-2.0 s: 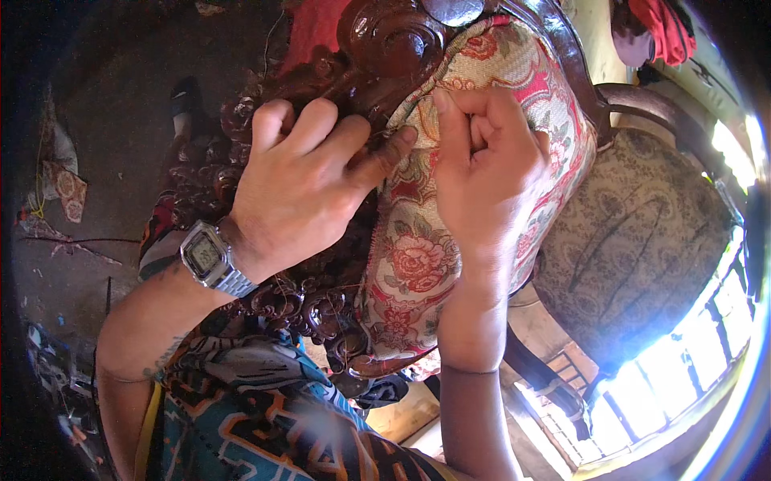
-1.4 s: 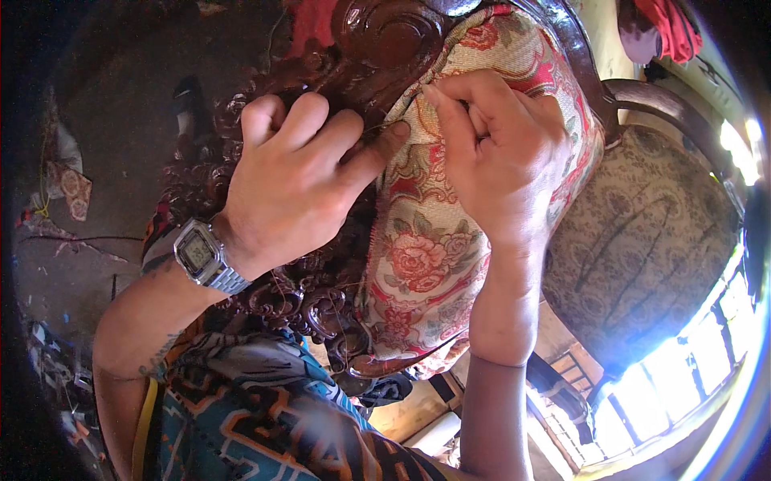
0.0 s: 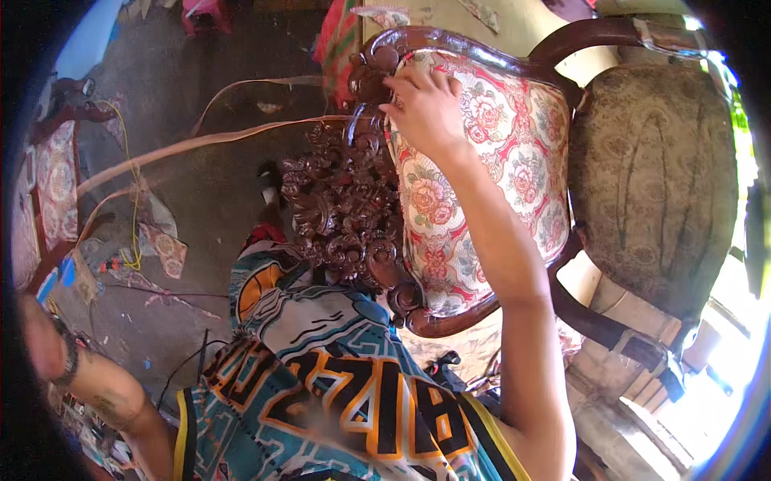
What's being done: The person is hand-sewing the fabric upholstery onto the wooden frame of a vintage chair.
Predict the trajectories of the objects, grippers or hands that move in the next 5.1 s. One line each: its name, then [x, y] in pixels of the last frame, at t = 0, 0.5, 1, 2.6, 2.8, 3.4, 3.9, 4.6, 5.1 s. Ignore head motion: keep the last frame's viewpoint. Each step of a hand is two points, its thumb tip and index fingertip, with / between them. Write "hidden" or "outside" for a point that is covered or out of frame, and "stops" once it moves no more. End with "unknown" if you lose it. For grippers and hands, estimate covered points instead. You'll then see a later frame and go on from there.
needle with long tan thread: hidden hidden outside [363, 174] [385, 147] [388, 146] [397, 152] [386, 150] [377, 140]
right hand: [392, 98]/[396, 87] [388, 136]/[390, 131] [386, 125]/[389, 124] [526, 373]/[545, 375] [430, 139]/[461, 130] [408, 113]/[457, 92] [414, 115]/[460, 91] [400, 120]/[433, 103] [467, 146]/[464, 148]

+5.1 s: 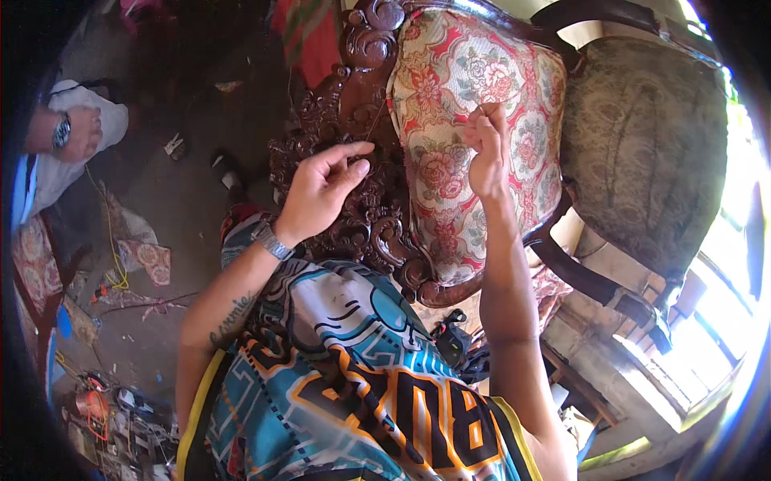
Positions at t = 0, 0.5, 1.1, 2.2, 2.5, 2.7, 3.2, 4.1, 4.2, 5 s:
red-handled pliers: [437, 329] [436, 328] [435, 327] [446, 344] [418, 225] [399, 116] [402, 107] [398, 124] [402, 133] [404, 210]
needle with long tan thread: [381, 114] [343, 114] hidden [313, 123] [329, 121] [331, 107] [332, 109] [339, 85] [360, 49] hidden
left hand: [365, 164]/[371, 148] [329, 179]/[327, 139] [288, 131]/[313, 89] [275, 118]/[299, 101] [288, 117]/[311, 105] [288, 114]/[310, 103] [287, 119]/[312, 107] [274, 105]/[305, 89] [293, 45]/[327, 27] [378, 80]/[456, 45]
right hand: [478, 118]/[473, 119] [515, 144]/[529, 137] [426, 314]/[424, 330] [453, 353]/[449, 343] [405, 247]/[423, 232] [373, 154]/[387, 139] [383, 132]/[399, 130] [376, 141]/[383, 145] [394, 145]/[383, 152] [380, 230]/[391, 227]

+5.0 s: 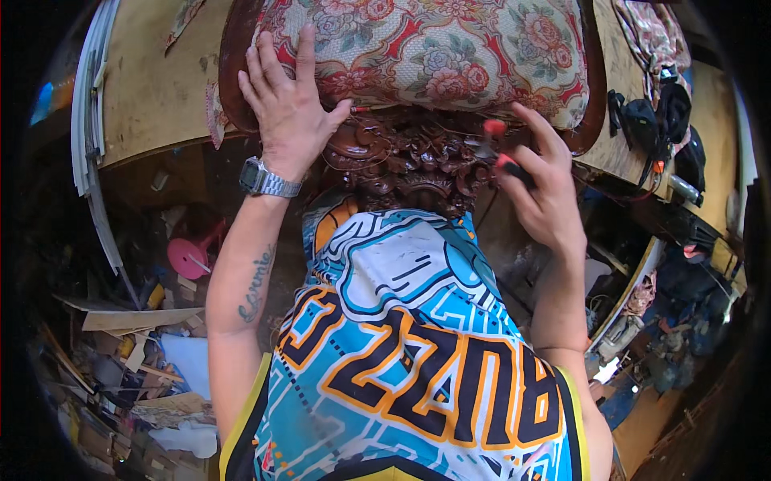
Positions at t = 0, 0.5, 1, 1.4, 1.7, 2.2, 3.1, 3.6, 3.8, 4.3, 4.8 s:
red-handled pliers: [499, 154] [468, 121] [400, 128] [394, 124] [393, 131] [398, 137] [394, 134] [392, 134] [389, 131] [396, 135] [396, 133]
right hand: [504, 170]/[508, 155] [473, 131]/[443, 130] [396, 122]/[401, 145] [386, 117]/[393, 140] [383, 128]/[391, 155] [395, 124]/[398, 150] [394, 127]/[391, 150] [388, 129]/[387, 150] [381, 131]/[384, 158] [384, 140]/[383, 159] [385, 123]/[390, 151]

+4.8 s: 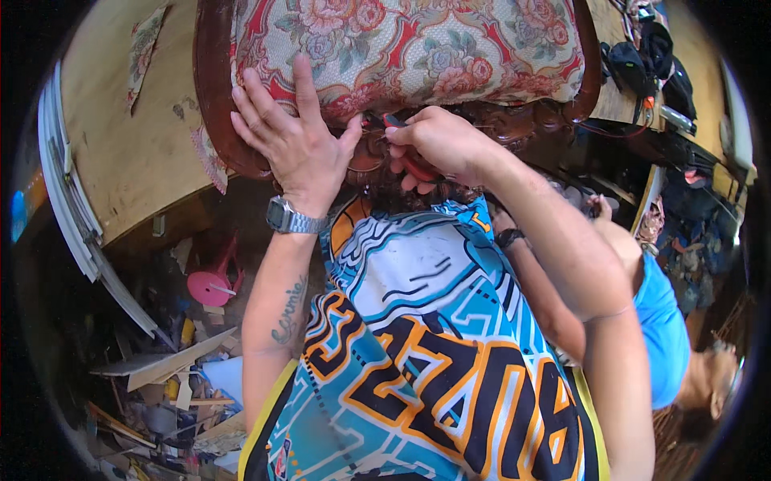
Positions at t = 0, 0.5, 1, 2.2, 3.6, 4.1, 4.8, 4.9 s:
red-handled pliers: [400, 137] [394, 153] [388, 156] [379, 153] [390, 131] [442, 180] [446, 162] [455, 150]
right hand: [387, 130]/[398, 155] [396, 134]/[396, 163] [396, 134]/[394, 166] [387, 131]/[378, 161] [377, 128]/[381, 145] [432, 197]/[434, 180] [450, 174]/[452, 175] [448, 178]/[450, 166]

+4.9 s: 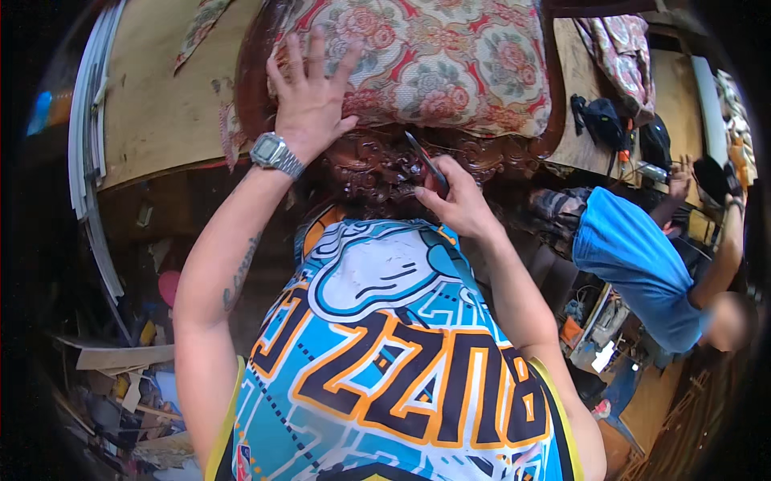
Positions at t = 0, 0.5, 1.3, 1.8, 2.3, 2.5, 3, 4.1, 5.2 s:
red-handled pliers: [431, 167] [397, 121] [404, 119] [398, 119] [401, 125] [401, 119] [398, 130] [394, 123] [516, 177]
right hand: [423, 191]/[426, 182] [416, 146]/[411, 131] [415, 146]/[413, 129] [411, 141]/[409, 123] [404, 137]/[401, 135] [407, 136]/[402, 137] [405, 145]/[401, 143] [403, 141]/[399, 124] [520, 178]/[519, 161]

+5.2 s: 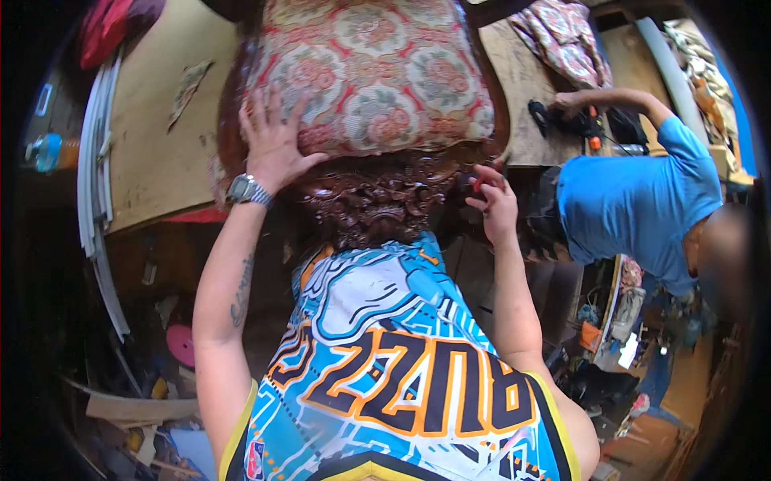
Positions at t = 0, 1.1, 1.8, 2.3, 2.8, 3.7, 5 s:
red-handled pliers: [477, 184] hidden hidden [507, 147] stops
needle with long tan thread: hidden [459, 49] [349, 48] [413, 92] [265, 196] hidden hidden
left hand: [320, 153]/[307, 88] [316, 264]/[290, 263] [314, 216]/[293, 221] [499, 153]/[473, 96] [274, 247]/[266, 244] [287, 202]/[276, 212] [232, 62]/[206, 90]
right hand: [484, 186]/[480, 170] [471, 61]/[466, 59] [378, 24]/[381, 22] [653, 35]/[655, 51] [520, 78]/[520, 93] [474, 141]/[462, 134] [476, 152]/[465, 150]

